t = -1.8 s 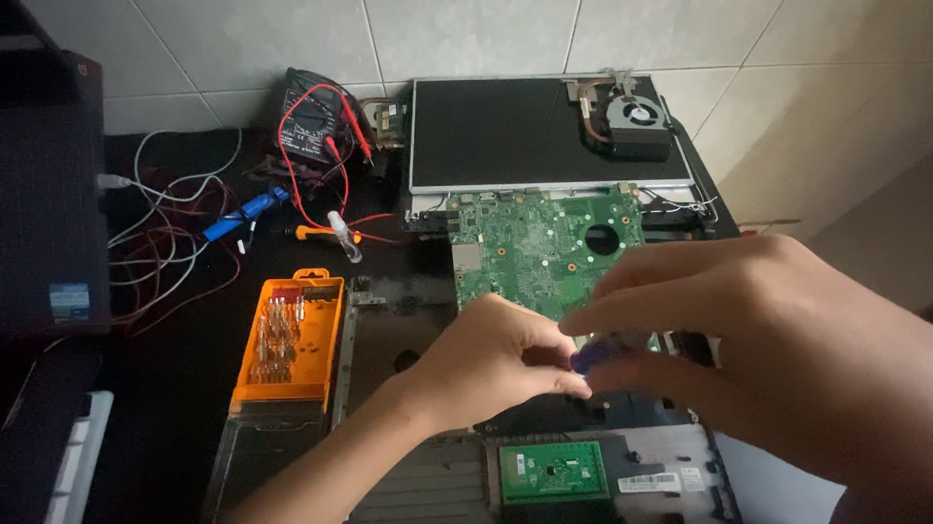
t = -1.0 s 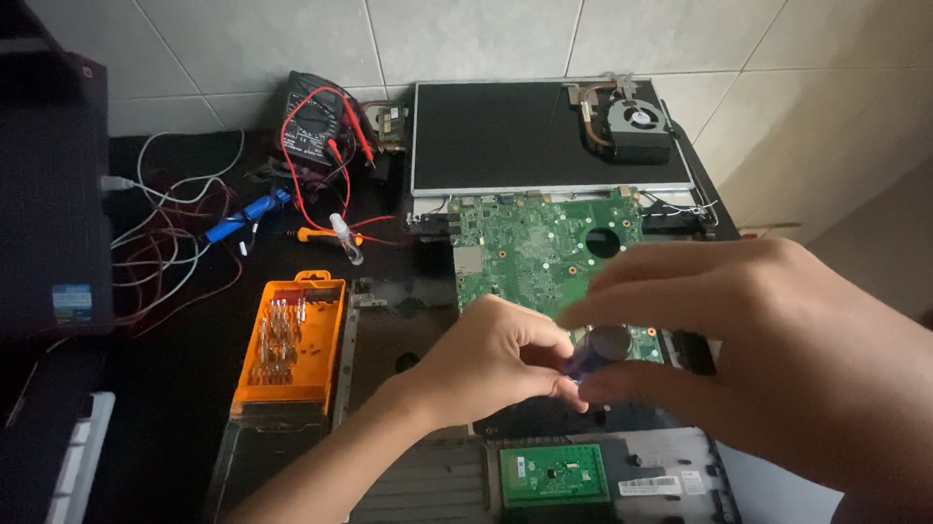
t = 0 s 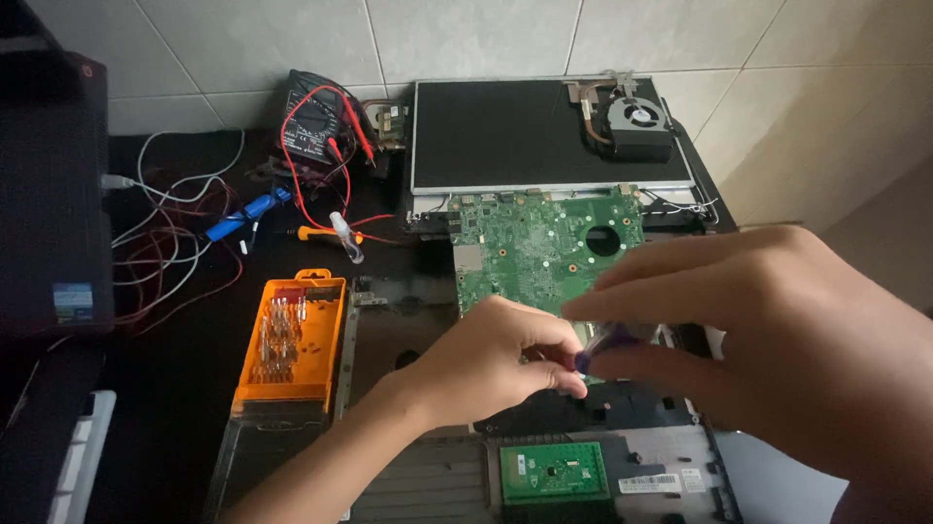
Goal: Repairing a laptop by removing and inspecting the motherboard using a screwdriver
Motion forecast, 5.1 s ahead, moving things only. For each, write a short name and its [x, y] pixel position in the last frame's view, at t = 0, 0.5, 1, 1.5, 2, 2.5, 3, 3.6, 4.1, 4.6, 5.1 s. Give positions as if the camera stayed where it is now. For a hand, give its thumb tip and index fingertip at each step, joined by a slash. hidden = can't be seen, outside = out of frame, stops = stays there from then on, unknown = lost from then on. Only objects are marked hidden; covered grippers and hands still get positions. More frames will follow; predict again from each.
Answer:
blue and grey screwdriver: [604, 346] [606, 353] [590, 348] [605, 347] [604, 343] [599, 339] stops
left hand: [580, 385]/[556, 384] [574, 381]/[544, 395] [577, 393]/[545, 384] [578, 395]/[563, 393] [583, 382]/[541, 391] [594, 398]/[538, 385] [584, 388]/[558, 389] [588, 389]/[569, 390] [582, 389]/[569, 391] [590, 386]/[528, 379] [588, 386]/[519, 380]
right hand: [596, 376]/[568, 328] [585, 408]/[541, 327] [609, 369]/[559, 333] [590, 391]/[550, 326] [593, 367]/[547, 305] [583, 371]/[555, 334] [587, 367]/[550, 290] [594, 343]/[552, 310] [581, 372]/[546, 296] [592, 350]/[553, 299] [592, 359]/[547, 295]

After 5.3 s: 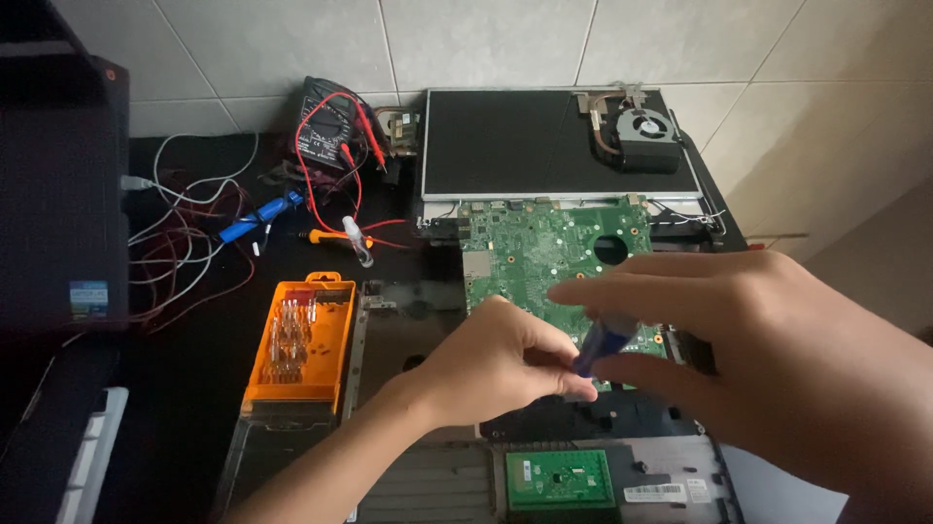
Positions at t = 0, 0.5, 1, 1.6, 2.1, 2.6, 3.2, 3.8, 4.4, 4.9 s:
blue and grey screwdriver: [602, 341] [603, 340] [604, 340] [602, 342] [604, 340] [606, 340] [613, 336] [610, 340] [612, 335] [548, 233]
left hand: [596, 396]/[519, 370] [595, 400]/[550, 394] [598, 392]/[527, 384] [597, 394]/[515, 364] [594, 390]/[548, 388] [599, 397]/[519, 367] [592, 382]/[528, 383] [583, 379]/[599, 380] [587, 387]/[548, 390] [570, 338]/[565, 329]
right hand: [597, 368]/[553, 301] [605, 356]/[558, 302] [604, 359]/[556, 304] [594, 371]/[551, 307] [600, 357]/[559, 309] [588, 369]/[558, 307] [596, 357]/[556, 297] [623, 342]/[565, 301] [602, 355]/[561, 301] [650, 250]/[610, 177]

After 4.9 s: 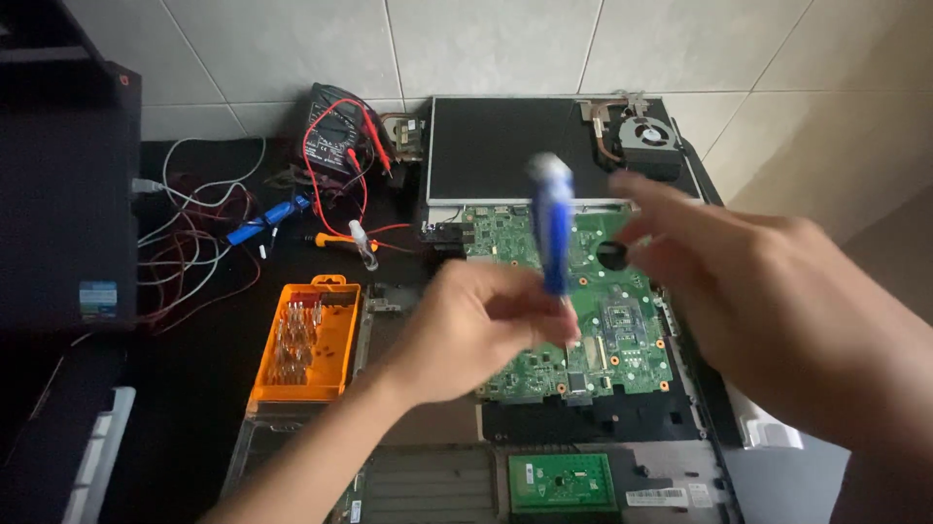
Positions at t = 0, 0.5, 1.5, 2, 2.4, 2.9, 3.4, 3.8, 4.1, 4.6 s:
blue and grey screwdriver: [553, 237] [471, 178] [436, 165] [447, 170] [553, 241] [633, 336] [636, 340] [634, 339] [637, 342] [644, 344]
left hand: [574, 340]/[568, 332] [542, 272]/[541, 270] [514, 242]/[514, 247] [521, 249]/[523, 251] [578, 320]/[575, 325] [618, 378]/[584, 391] [619, 382]/[567, 390] [617, 381]/[564, 386] [616, 379]/[565, 386] [618, 384]/[636, 373]
right hand: [652, 254]/[613, 183] [563, 352]/[570, 338] [507, 460]/[498, 474] [513, 465]/[502, 482] [631, 311]/[610, 276] [631, 365]/[603, 312] [631, 379]/[613, 338] [628, 377]/[610, 341] [630, 382]/[618, 346] [647, 371]/[619, 342]

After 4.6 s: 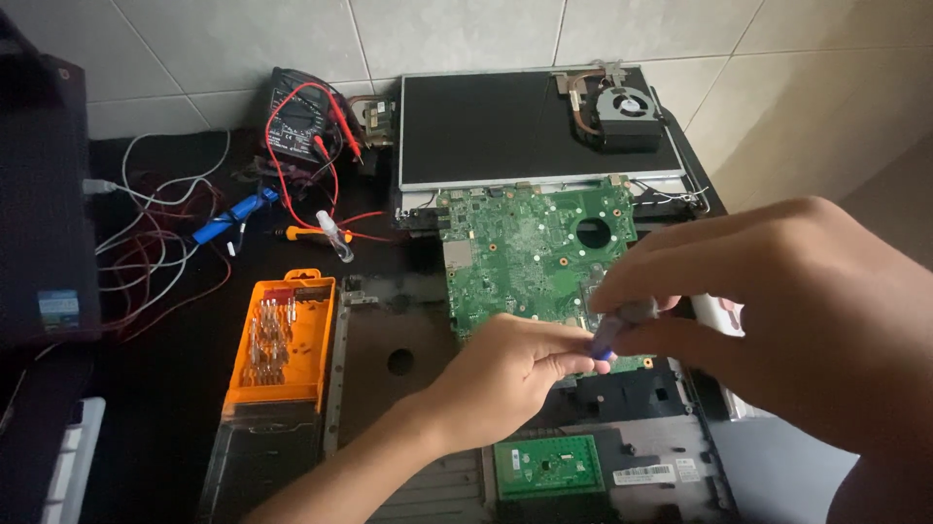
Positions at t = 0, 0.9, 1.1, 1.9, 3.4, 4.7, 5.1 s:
blue and grey screwdriver: [618, 325] [607, 336] [603, 345] [612, 333] [609, 331] [612, 324] [627, 333]
left hand: [595, 366]/[613, 355] [601, 377]/[587, 375] [595, 372]/[585, 377] [595, 365]/[611, 355] [600, 370]/[567, 374] [597, 363]/[605, 358] [599, 370]/[591, 376]
right hand: [620, 354]/[589, 326] [601, 377]/[572, 334] [620, 358]/[570, 331] [625, 332]/[580, 309] [622, 371]/[580, 301] [634, 307]/[587, 296] [623, 374]/[577, 307]

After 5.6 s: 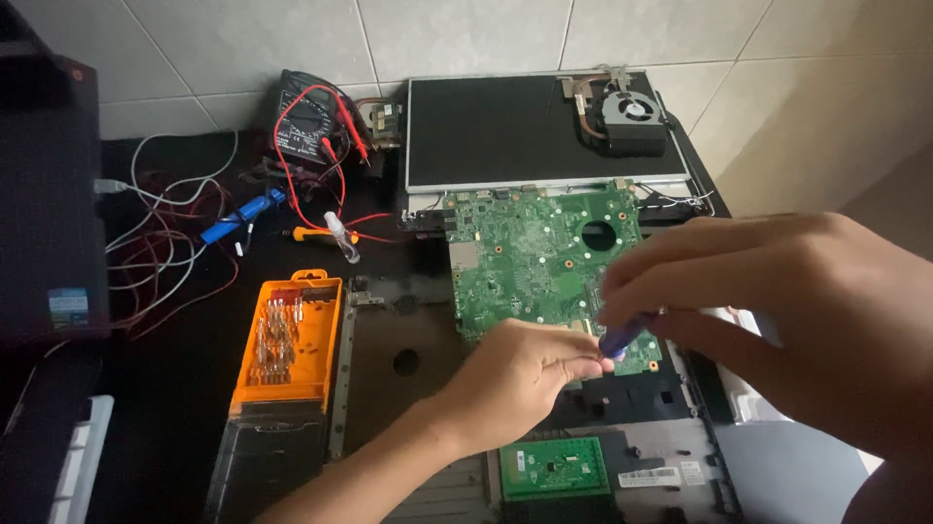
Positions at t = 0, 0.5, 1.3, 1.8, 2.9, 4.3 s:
blue and grey screwdriver: [622, 333] [617, 335] [622, 343] [611, 351] [468, 203] [399, 251]
left hand: [601, 369]/[614, 369] [605, 372]/[572, 381] [609, 376]/[571, 375] [608, 380]/[590, 367] [553, 285]/[555, 284] [494, 231]/[502, 274]
right hand: [650, 327]/[604, 330] [619, 370]/[578, 322] [625, 384]/[580, 339] [631, 362]/[570, 332] [618, 355]/[586, 294] [577, 305]/[574, 322]

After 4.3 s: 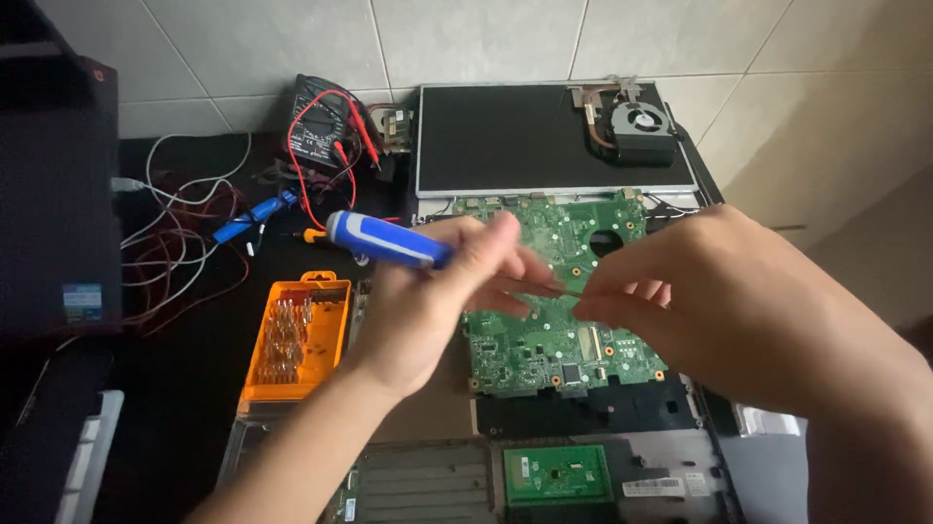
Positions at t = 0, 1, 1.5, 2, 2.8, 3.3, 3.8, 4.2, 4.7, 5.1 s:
blue and grey screwdriver: [415, 252] outside outside outside [245, 398] outside outside outside outside outside
left hand: [509, 235]/[515, 277] [137, 294]/[199, 327] [107, 289]/[189, 310] [137, 284]/[190, 309] [334, 368]/[366, 418] [316, 460]/[359, 500] [351, 462]/[389, 502] [344, 466]/[387, 503] [354, 468]/[395, 504] [347, 472]/[392, 505]
right hand: [587, 310]/[584, 327] [315, 456]/[301, 464] [255, 465]/[215, 482] [262, 472]/[244, 483] [499, 450]/[480, 429] [477, 470]/[465, 458] [468, 480]/[461, 456] [463, 489]/[459, 454] [455, 500]/[454, 460] [462, 485]/[456, 472]

